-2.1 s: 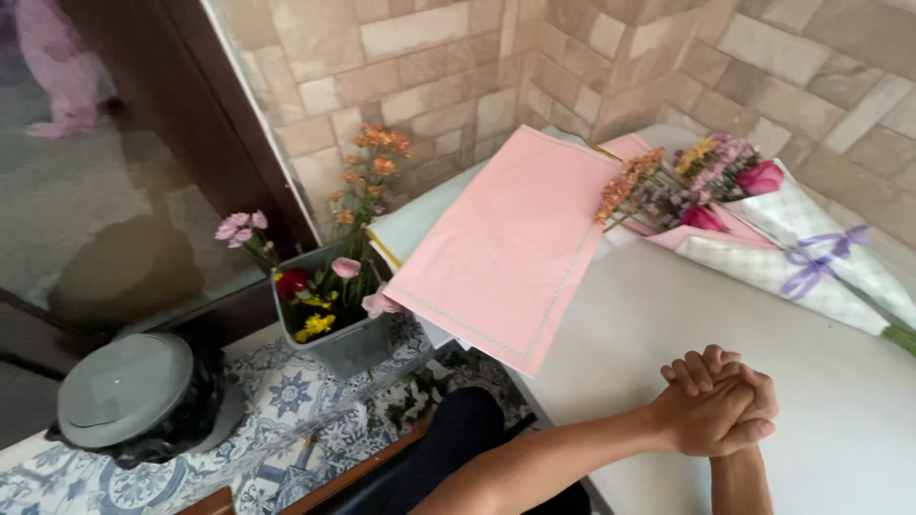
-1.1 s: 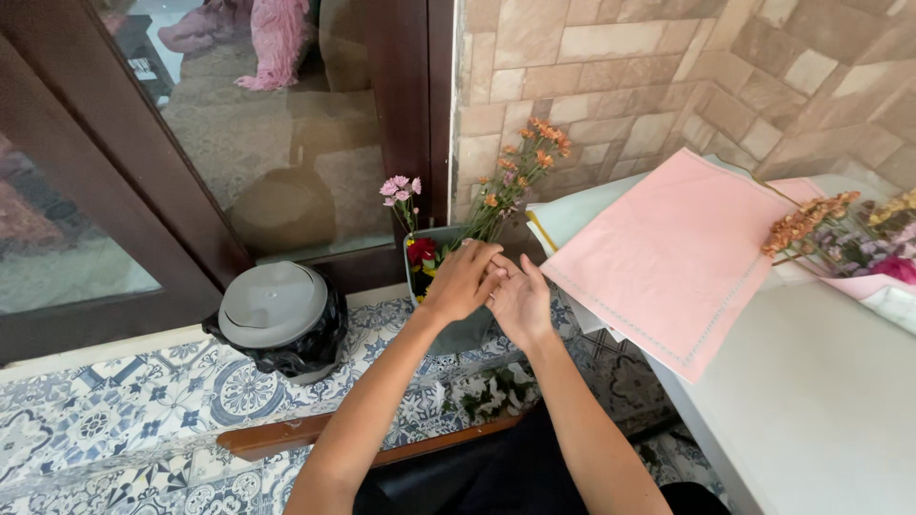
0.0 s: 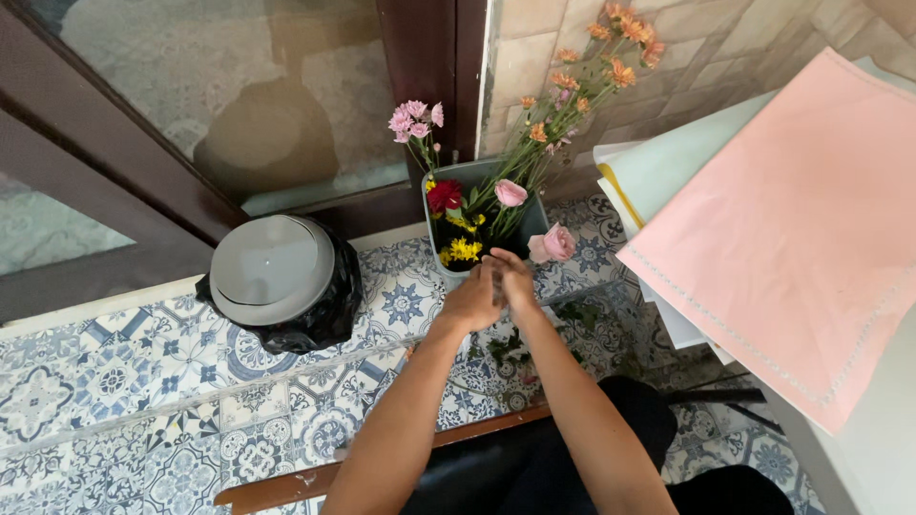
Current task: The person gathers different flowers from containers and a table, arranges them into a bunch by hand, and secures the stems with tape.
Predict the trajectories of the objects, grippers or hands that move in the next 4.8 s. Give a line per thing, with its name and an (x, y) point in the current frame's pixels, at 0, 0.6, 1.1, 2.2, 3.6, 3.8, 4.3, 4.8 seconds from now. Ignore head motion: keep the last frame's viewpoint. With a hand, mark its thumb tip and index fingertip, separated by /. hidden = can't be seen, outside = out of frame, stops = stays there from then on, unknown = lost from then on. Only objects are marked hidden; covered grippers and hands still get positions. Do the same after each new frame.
orange chrysanthemum spray: (570, 114) (570, 114) (570, 114) (575, 114) (552, 117) (567, 101) outside (647, 49)
left hand: (501, 302)/(489, 261) (482, 325)/(476, 318) (486, 347)/(478, 312) (494, 344)/(489, 298) (496, 317)/(486, 280) (497, 312)/(487, 277) (505, 254)/(484, 223) (505, 231)/(492, 197)
right hand: (500, 261)/(491, 249) (465, 245)/(463, 228) (450, 242)/(454, 226) (493, 181)/(516, 174) (504, 157)/(521, 158) (511, 142)/(526, 138) (581, 26)/(613, 32) (684, 20)/outside

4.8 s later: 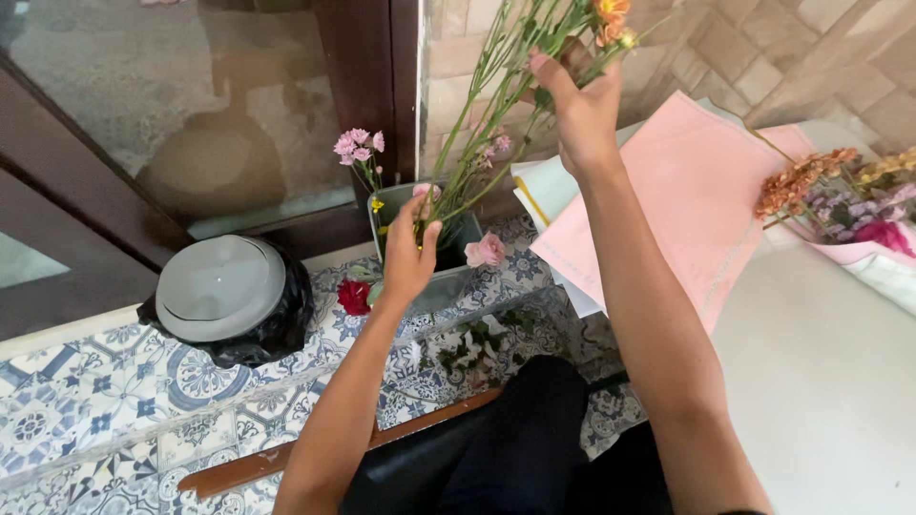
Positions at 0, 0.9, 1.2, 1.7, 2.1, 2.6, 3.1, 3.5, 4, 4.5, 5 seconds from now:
orange chrysanthemum spray: (522, 79) outside outside outside outside outside outside stops
left hand: (434, 220)/(422, 193) (739, 347)/(721, 323) outside outside outside outside (910, 481)/outside (666, 240)/(687, 231) (448, 203)/(450, 196) (428, 238)/(424, 231) (413, 233)/(412, 217)
right hand: (540, 59)/(574, 26) (865, 235)/outside outside outside outside outside outside (660, 243)/(685, 189) (464, 215)/(466, 192) (433, 230)/(444, 210) (443, 228)/(443, 229)

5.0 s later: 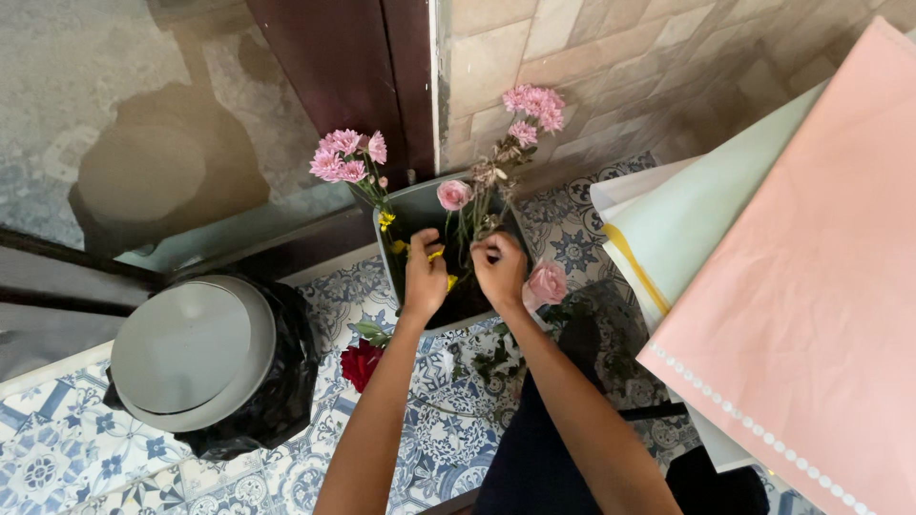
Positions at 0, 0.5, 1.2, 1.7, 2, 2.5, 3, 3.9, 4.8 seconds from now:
small pink chrysanthemum spray: (362, 180) (362, 180) (362, 180) (363, 190) (359, 169) (396, 100) hidden outside outside
large pink chrysanthemum spray: (504, 160) (504, 160) (513, 175) (505, 172) (517, 161) (505, 115) outside outside outside
left hand: (436, 257)/(434, 231) (499, 297)/(470, 247) (462, 295)/(473, 273) (394, 221)/(381, 201) (384, 197)/(379, 170) (437, 149)/(438, 104) unknown
right hand: (477, 245)/(477, 246) (465, 253)/(485, 243) (440, 213)/(454, 199) (469, 200)/(479, 203) (487, 183)/(498, 170) (477, 177)/(465, 134) outside outside outside

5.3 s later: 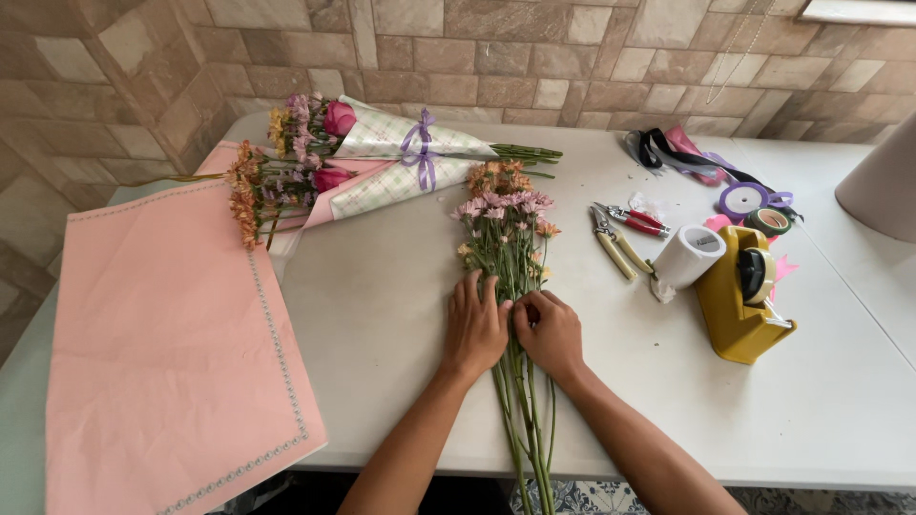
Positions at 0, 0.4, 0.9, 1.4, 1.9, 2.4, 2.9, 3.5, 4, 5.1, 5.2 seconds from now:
large pink chrysanthemum spray: (521, 308) (520, 305) (517, 329) stops
left hand: (506, 298)/(496, 278) (508, 287)/(497, 271) (445, 306)/(423, 250) outside outside outside outside outside outside outside outside
right hand: (520, 306)/(516, 310) (519, 295)/(518, 293) (445, 276)/(432, 269) outside outside outside outside outside outside outside outside

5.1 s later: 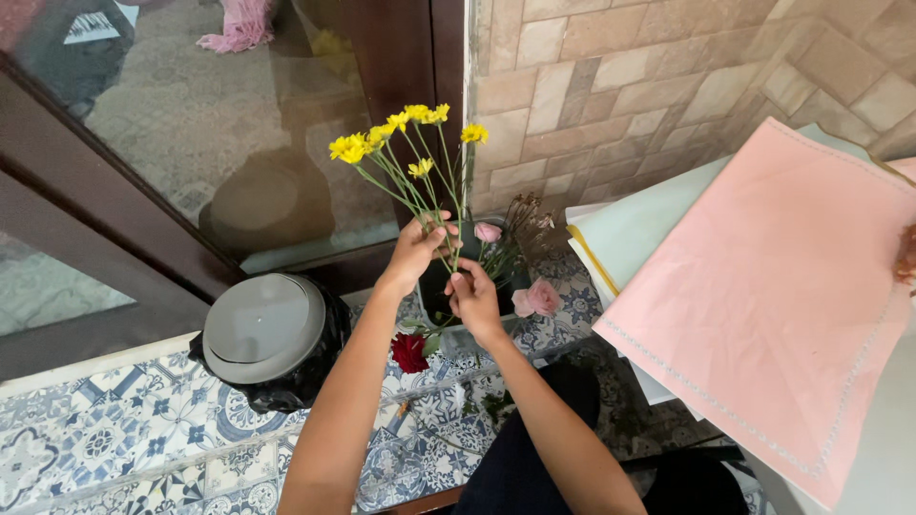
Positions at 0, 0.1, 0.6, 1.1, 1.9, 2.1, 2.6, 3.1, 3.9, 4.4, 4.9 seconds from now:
yellow chrysanthemum spray: (428, 200) (430, 197) (456, 183) (505, 160) outside outside outside outside outside outside outside
left hand: (442, 229)/(448, 214) (447, 232)/(452, 215) (408, 234)/(436, 240) (478, 225)/(491, 204) outside outside outside outside outside outside outside
right hand: (457, 273)/(450, 262) (463, 273)/(454, 261) (488, 257)/(474, 246) (511, 236)/(491, 239) outside outside outside outside outside outside outside

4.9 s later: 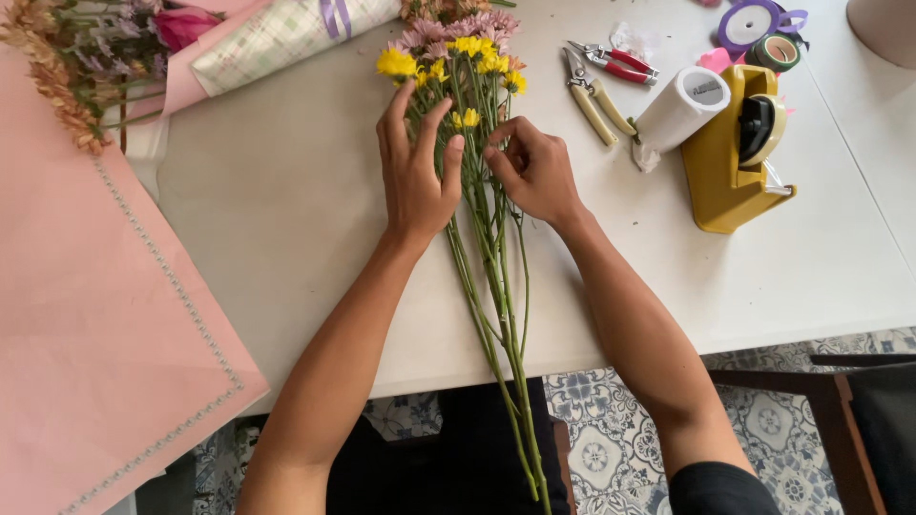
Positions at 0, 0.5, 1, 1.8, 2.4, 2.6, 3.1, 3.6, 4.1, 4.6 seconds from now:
orange chrysanthemum spray: (479, 172) (479, 172) (479, 172) (479, 172) (479, 172) (479, 172) (479, 169) (465, 188) (447, 214) (456, 208)
small pink chrysanthemum spray: (458, 207) (458, 207) (458, 207) (458, 207) (458, 207) (458, 207) (466, 199) (472, 215) (468, 240) (471, 231)
yellow chrysanthemum spray: (469, 140) (469, 137) (470, 133) (476, 151) (471, 150) (463, 151) (474, 171) (473, 188) (480, 226) (469, 224)
left hand: (454, 135)/(450, 100) (441, 121)/(435, 128) (441, 124)/(454, 120) (451, 169)/(460, 159) (469, 175)/(479, 151) (508, 208)/(532, 180) (514, 209)/(528, 186) (546, 269)/(528, 200) (572, 273)/(535, 218) (567, 269)/(581, 216)
right hand: (492, 149)/(496, 148) (478, 168)/(498, 180) (488, 159)/(500, 177) (508, 186)/(503, 172) (503, 178)/(505, 167) (502, 236)/(513, 253) (462, 327)/(516, 285) (589, 319)/(574, 273) (636, 283)/(613, 254) (620, 270)/(599, 247)

